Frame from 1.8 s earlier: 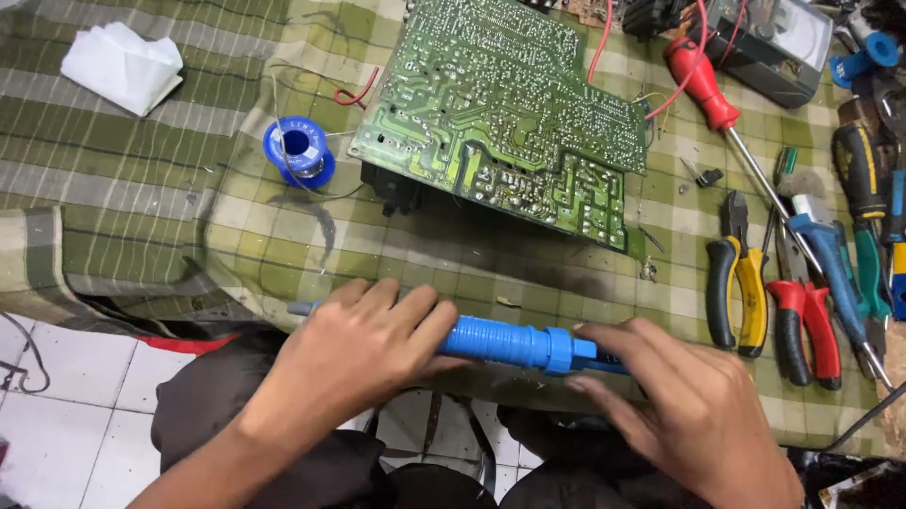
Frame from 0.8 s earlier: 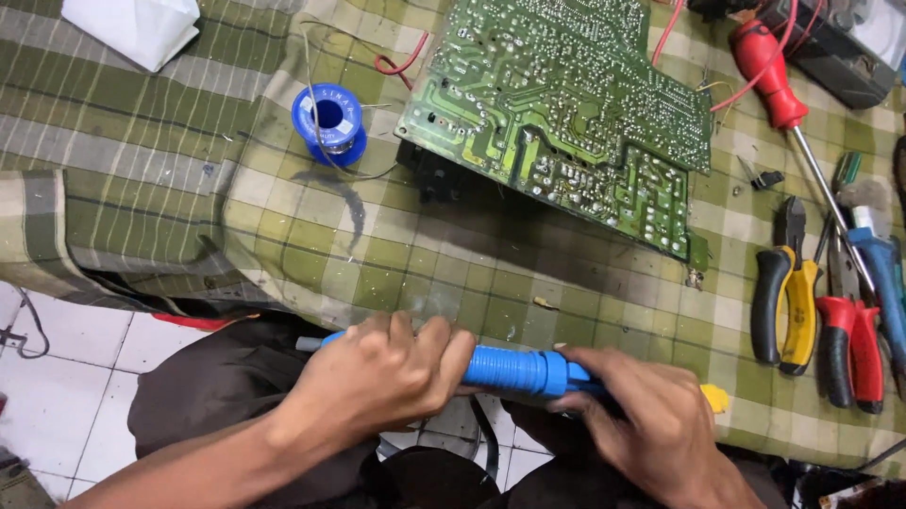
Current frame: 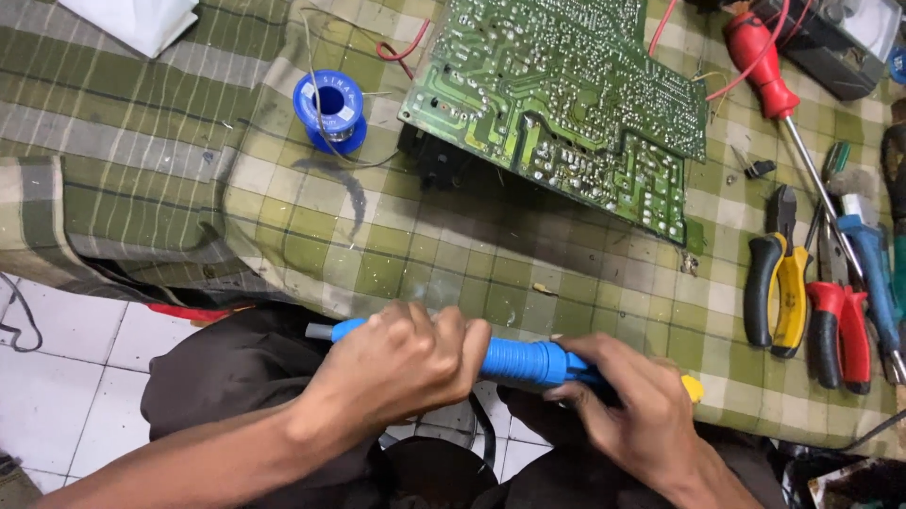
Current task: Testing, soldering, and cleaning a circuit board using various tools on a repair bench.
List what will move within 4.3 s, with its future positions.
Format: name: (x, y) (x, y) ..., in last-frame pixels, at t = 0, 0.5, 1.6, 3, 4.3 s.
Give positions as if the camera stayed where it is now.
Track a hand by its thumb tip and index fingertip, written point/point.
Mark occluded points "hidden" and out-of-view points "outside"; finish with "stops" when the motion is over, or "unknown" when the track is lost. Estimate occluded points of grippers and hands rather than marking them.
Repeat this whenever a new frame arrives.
blue desoldering pump: (510, 359) (514, 371) (524, 394) (554, 430) (565, 362)
left hand: (443, 316)/(443, 355) (449, 327)/(441, 348) (489, 385)/(442, 352) (530, 390)/(494, 418) (541, 380)/(525, 336)
right hand: (552, 382)/(565, 348) (553, 402)/(568, 369) outside/(625, 420) (610, 436)/(631, 450) (790, 407)/(782, 340)

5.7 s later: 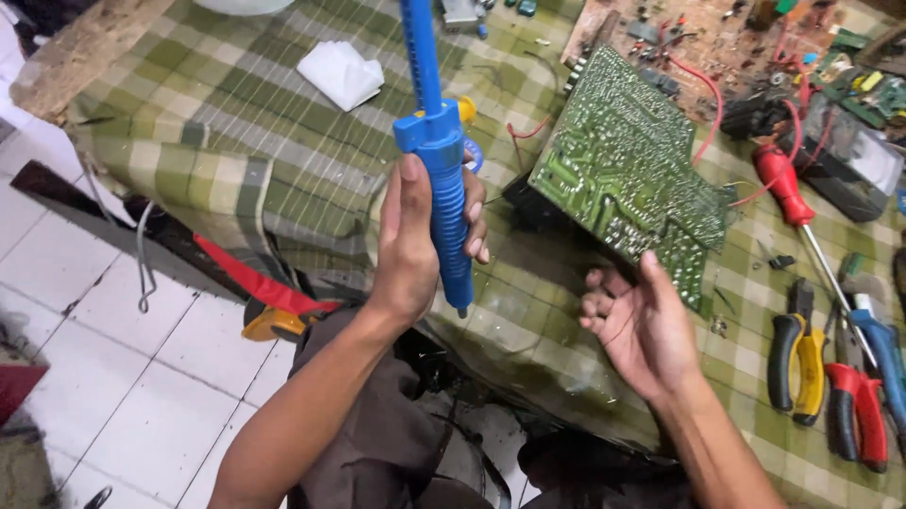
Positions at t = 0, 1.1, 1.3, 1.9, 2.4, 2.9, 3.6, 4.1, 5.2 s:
blue desoldering pump: (439, 163) (622, 80) (583, 88) (537, 114) (526, 123) (569, 133) (539, 184) (535, 194) (472, 118)
large green circuit board: (630, 177) (713, 189) (714, 191) (665, 191) (682, 166) (673, 182) (701, 203) (656, 241) (644, 242)
left hand: (403, 162)/(471, 159) (616, 42)/(639, 111) (658, 88)/(607, 99) (572, 143)/(540, 134) (566, 153)/(539, 141) (599, 187)/(582, 154) (573, 238)/(554, 203) (587, 223)/(549, 217) (529, 162)/(477, 117)
right hand: (651, 257)/(602, 254) (779, 340)/(757, 327) (783, 324)/(780, 297) (778, 259)/(756, 262) (826, 184)/(830, 193) (759, 204)/(753, 226) (812, 250)/(832, 240) (727, 281)/(753, 272) (776, 271)/(764, 265)

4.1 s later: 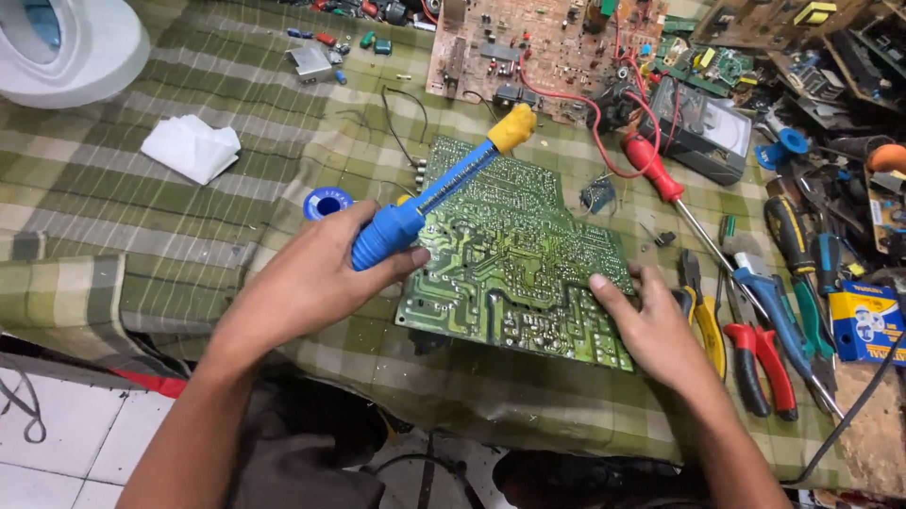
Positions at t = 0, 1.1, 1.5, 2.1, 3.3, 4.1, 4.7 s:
blue desoldering pump: (381, 239) (321, 169) (327, 182) (427, 239) (341, 223) stops
blue spool of solder wire: (328, 208) (338, 210) (343, 214) (493, 261) (615, 228) (534, 249) (499, 204)
left hand: (428, 261)/(396, 261) (381, 204)/(319, 170) (363, 215)/(332, 188) (493, 250)/(489, 235) (484, 175)/(451, 147) (540, 291)/(542, 214) (510, 255)/(514, 172)
right hand: (591, 279)/(625, 259) (638, 256)/(629, 252) (657, 256)/(643, 253) (554, 326)/(561, 231) (632, 277)/(681, 220) (592, 289)/(609, 249) (835, 200)/(847, 181)

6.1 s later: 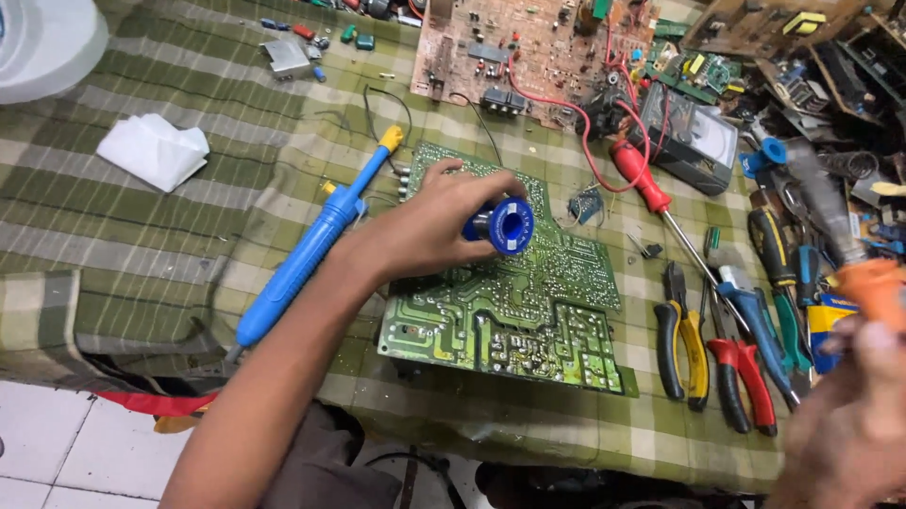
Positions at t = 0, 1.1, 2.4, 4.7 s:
blue desoldering pump: (319, 240) (319, 240) (319, 240) (506, 112)
blue spool of solder wire: (500, 226) (511, 229) (276, 154) (260, 178)
orange-handled soldering iron: (871, 287) (655, 300) (665, 326) (672, 350)
left hand: (502, 259)/(525, 211) (506, 262)/(530, 216) (281, 165)/(252, 139) (465, 34)/(497, 47)
right hand: (868, 334)/(883, 295) (669, 345)/(680, 343) (671, 354)/(682, 352) (670, 356)/(685, 350)

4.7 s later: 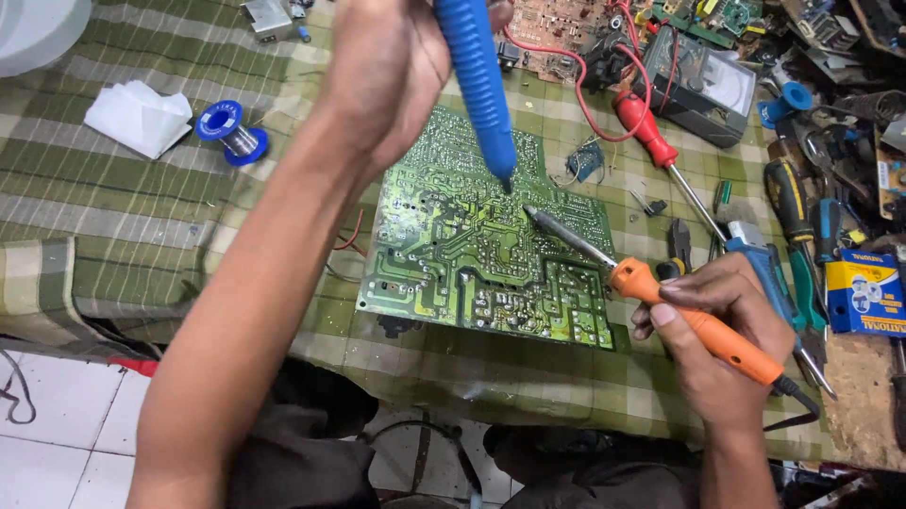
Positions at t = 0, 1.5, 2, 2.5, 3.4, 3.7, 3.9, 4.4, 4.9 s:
blue desoldering pump: (464, 35) (504, 63) (534, 76) (540, 58) (466, 284) (500, 389) (495, 403) (489, 456) (472, 456)
orange-handled soldering iron: (637, 280) (643, 283) (656, 289) (690, 281) (820, 259) (775, 295) (763, 316) (739, 380) (648, 395)
left hand: outside outside (529, 10)/(546, 18) (561, 17)/(549, 6) (462, 266)/(442, 274) (482, 360)/(493, 374) (491, 367)/(487, 388) (463, 419)/(428, 445) (485, 418)/(474, 453)
right hand: (658, 304)/(675, 297) (662, 308)/(676, 302) (676, 309)/(690, 310) (715, 300)/(727, 305) outside/(879, 247) (866, 408)/(792, 373) (840, 448)/(767, 396) (714, 378)/(701, 419) (636, 392)/(610, 444)

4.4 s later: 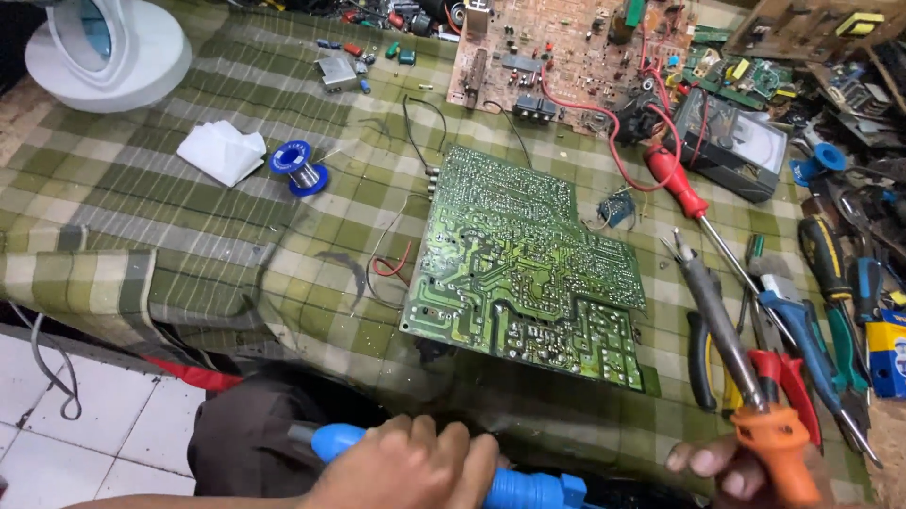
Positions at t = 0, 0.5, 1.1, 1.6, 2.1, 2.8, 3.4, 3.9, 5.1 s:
blue desoldering pump: (510, 489) (493, 484) (288, 158) (371, 175) (393, 145) (408, 149) (404, 148) (495, 107) (626, 126)
orange-handled soldering iron: (772, 436) (675, 444) (836, 391) (774, 379) (692, 331) (652, 351) (637, 358) (639, 357) (649, 363)
left hand: (489, 442)/(454, 465) (509, 447)/(496, 482) (387, 175)/(382, 230) (435, 162)/(426, 214) (449, 154)/(442, 215) (451, 150)/(447, 206) (442, 148)/(444, 203) (475, 89)/(509, 153) (629, 74)/(646, 93)
right hand: (745, 432)/(731, 474) (662, 441)/(634, 494) (835, 454)/(783, 420) (798, 456)/(820, 397) (719, 366)/(730, 349) (679, 384)/(685, 378) (651, 396)/(660, 393) (648, 397)/(659, 402) (657, 403)/(664, 404)

